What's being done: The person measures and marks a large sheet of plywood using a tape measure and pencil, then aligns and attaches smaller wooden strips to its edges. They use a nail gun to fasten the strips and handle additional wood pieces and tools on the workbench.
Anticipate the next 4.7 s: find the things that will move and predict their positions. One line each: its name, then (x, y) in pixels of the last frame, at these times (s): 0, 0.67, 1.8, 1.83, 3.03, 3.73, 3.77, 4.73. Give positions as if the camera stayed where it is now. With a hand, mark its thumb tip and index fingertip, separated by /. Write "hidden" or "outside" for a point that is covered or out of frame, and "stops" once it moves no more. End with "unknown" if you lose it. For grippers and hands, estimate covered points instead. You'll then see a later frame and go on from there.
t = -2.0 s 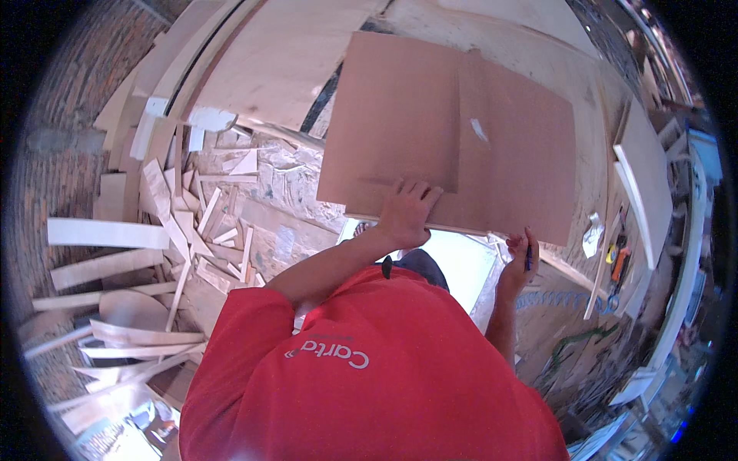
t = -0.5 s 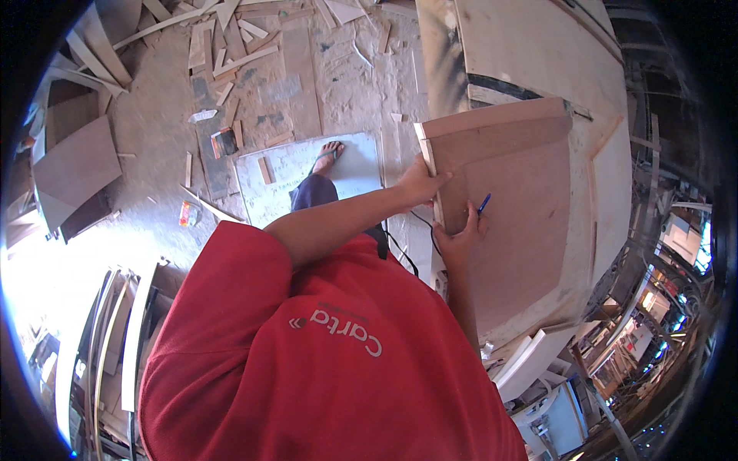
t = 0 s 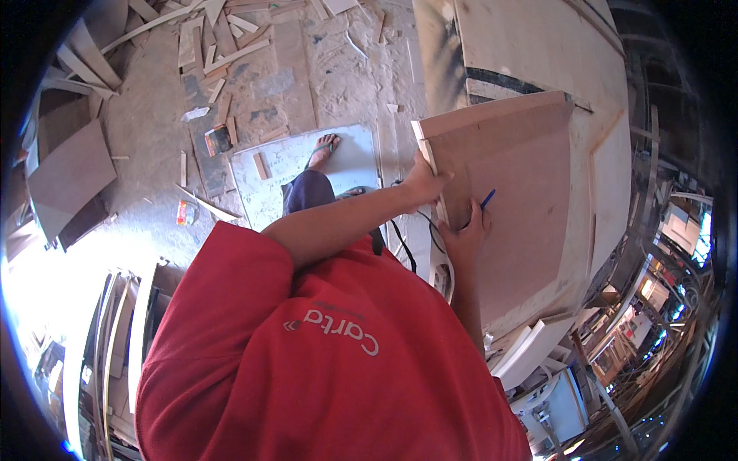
L-shaped wooden square: (459, 136) (456, 134) (459, 138) (459, 137) (464, 137) (489, 214) (492, 221) (491, 374)
blue pen: (484, 202) (483, 201) (561, 173) (564, 157) (479, 187) (455, 282) (455, 287) (449, 386)
left hand: (450, 174)/(431, 158) (449, 173)/(432, 150) (444, 172)/(432, 161) (443, 173)/(432, 162) (431, 168)/(410, 186) (438, 236)/(435, 240) (440, 243)/(438, 246) (463, 298)/(481, 274)
right hand: (442, 225)/(474, 198) (442, 223)/(473, 199) (552, 156)/(548, 156) (556, 145)/(552, 147) (462, 179)/(476, 178) (418, 278)/(461, 268) (419, 282)/(462, 274) (449, 375)/(459, 387)

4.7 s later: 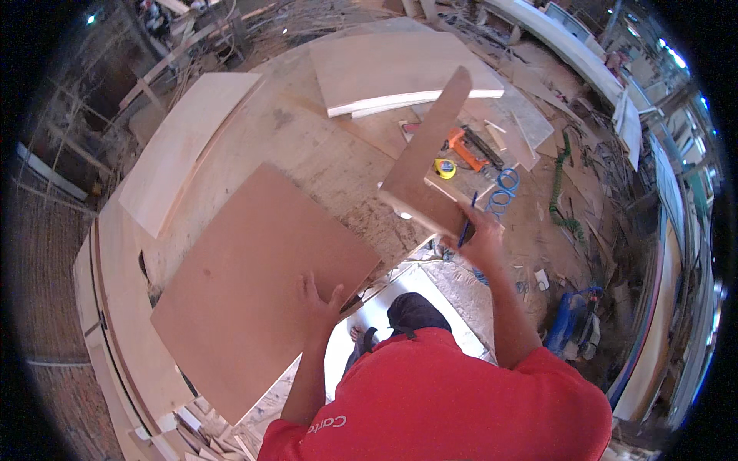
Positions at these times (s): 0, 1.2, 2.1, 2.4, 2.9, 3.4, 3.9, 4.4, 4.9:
reddish-brown plywood sheet: (256, 282) hidden (261, 294) (257, 295) (260, 294) (266, 300) stops
L-shaped wooden square: (413, 173) (367, 72) stops
blue pen: (467, 219) (406, 72) (417, 76) stops
orange pneumatic nail gun with coiled blue hose: (470, 149) (470, 149) (462, 147) (503, 147) (528, 200) (288, 157) (274, 157) (275, 158) (283, 166)
right hand: (446, 240)/(461, 203) (393, 81)/(404, 70) (464, 159)/(462, 146) (507, 165)/(504, 148) (522, 204)/(529, 202) (281, 163)/(292, 157) (266, 165)/(272, 158) (267, 165)/(274, 159) (274, 174)/(282, 166)

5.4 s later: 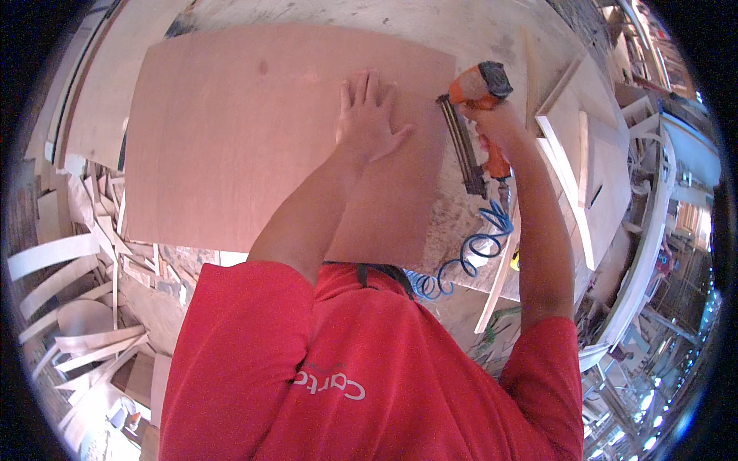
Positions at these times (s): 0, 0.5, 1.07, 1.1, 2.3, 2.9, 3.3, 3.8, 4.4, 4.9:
orange pneumatic nail gun with coiled blue hose: (477, 116) (474, 137) (471, 156) (471, 156) (462, 203) (455, 231) (450, 247) (447, 263) (479, 300) (502, 294)
left hand: (411, 123)/(393, 83) (410, 122)/(393, 80) (409, 121)/(394, 79) (409, 121)/(393, 79) (411, 121)/(391, 79) (410, 122)/(391, 80) (412, 121)/(391, 77) (411, 121)/(393, 78) (349, 249)/(358, 214) (319, 248)/(321, 228)
right hand: (458, 106)/(470, 109) (458, 127)/(468, 133) (455, 149)/(464, 149) (455, 150)/(464, 150) (448, 199)/(455, 186) (440, 229)/(449, 212) (438, 249)/(448, 232) (433, 265)/(442, 249) (471, 292)/(474, 297) (498, 289)/(500, 287)

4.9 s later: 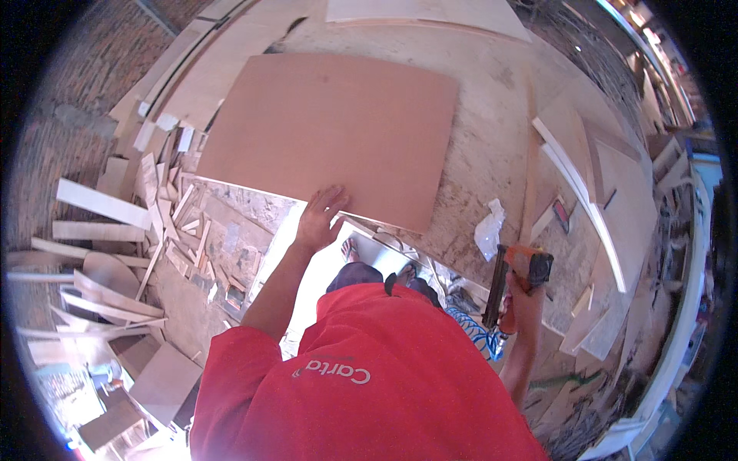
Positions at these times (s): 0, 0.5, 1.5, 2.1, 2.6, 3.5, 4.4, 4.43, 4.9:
orange pneumatic nail gun with coiled blue hose: (514, 282) (445, 243) (342, 56) (351, 60) (331, 60) (321, 82) (344, 120) (349, 122) (394, 163)
left hand: (343, 218)/(347, 197) (286, 165)/(275, 144) unknown
right hand: (509, 275)/(513, 277) (451, 239)/(456, 242) (353, 61)/(362, 66) (363, 68)/(370, 69) (345, 69)/(354, 72) (336, 93)/(346, 94) (330, 180)/(349, 173) (336, 184)/(355, 178) (370, 229)/(382, 232)

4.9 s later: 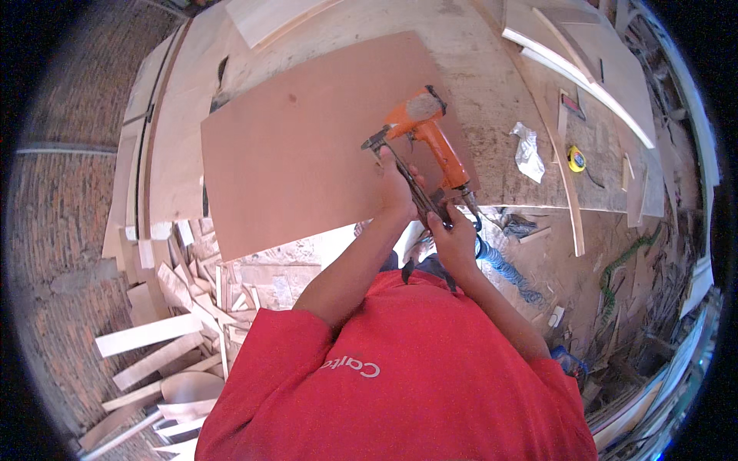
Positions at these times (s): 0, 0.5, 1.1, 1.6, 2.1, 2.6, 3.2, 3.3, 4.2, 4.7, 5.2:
orange pneumatic nail gun with coiled blue hose: (421, 141) (384, 125) (373, 116) (376, 124) (376, 124) (376, 124) (376, 124) (376, 124) (376, 124) (376, 124) hidden
left hand: (379, 150)/(402, 156) (342, 113)/(358, 119) (345, 99)/(337, 106) (494, 249)/(493, 248) (475, 275)/(470, 271) (544, 275)/(543, 273) (609, 249)/(605, 246) (616, 246)/(612, 244) (613, 190)/(609, 190) (626, 100)/(622, 101) (609, 92)/(606, 94)
right hand: (430, 214)/(438, 210) (430, 244)/(437, 226) (417, 366)/(417, 367) (456, 377)/(454, 380) (471, 390)/(471, 386) (576, 369)/(576, 367) (609, 319)/(607, 320) (612, 315)/(609, 316) (663, 185)/(664, 188) (654, 169)/(653, 173) (642, 95)/(642, 98)

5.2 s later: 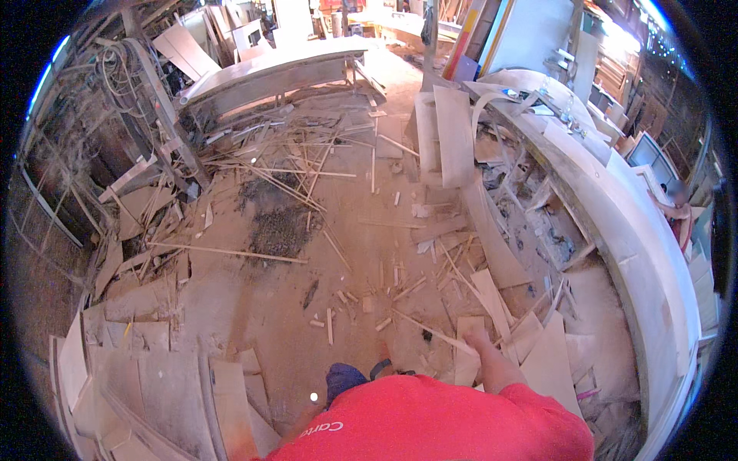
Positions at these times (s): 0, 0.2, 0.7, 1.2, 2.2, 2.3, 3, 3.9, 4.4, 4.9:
left hand: (325, 411)/(320, 413) (324, 385)/(320, 389) (300, 261)/(297, 267) (330, 228)/(325, 233) (346, 144)/(343, 146) (345, 147)/(341, 150) (347, 125)/(347, 127) (369, 103)/(368, 105) (373, 95)/(370, 99) (381, 96)/(378, 99)
right hand: (460, 337)/(465, 338) (435, 268)/(441, 271) (425, 291)/(426, 300) (420, 168)/(422, 174) (420, 152)/(420, 158) (422, 139)/(422, 145) (408, 107)/(410, 111) (459, 86)/(461, 88) (451, 96)/(457, 100) (459, 84)/(466, 89)

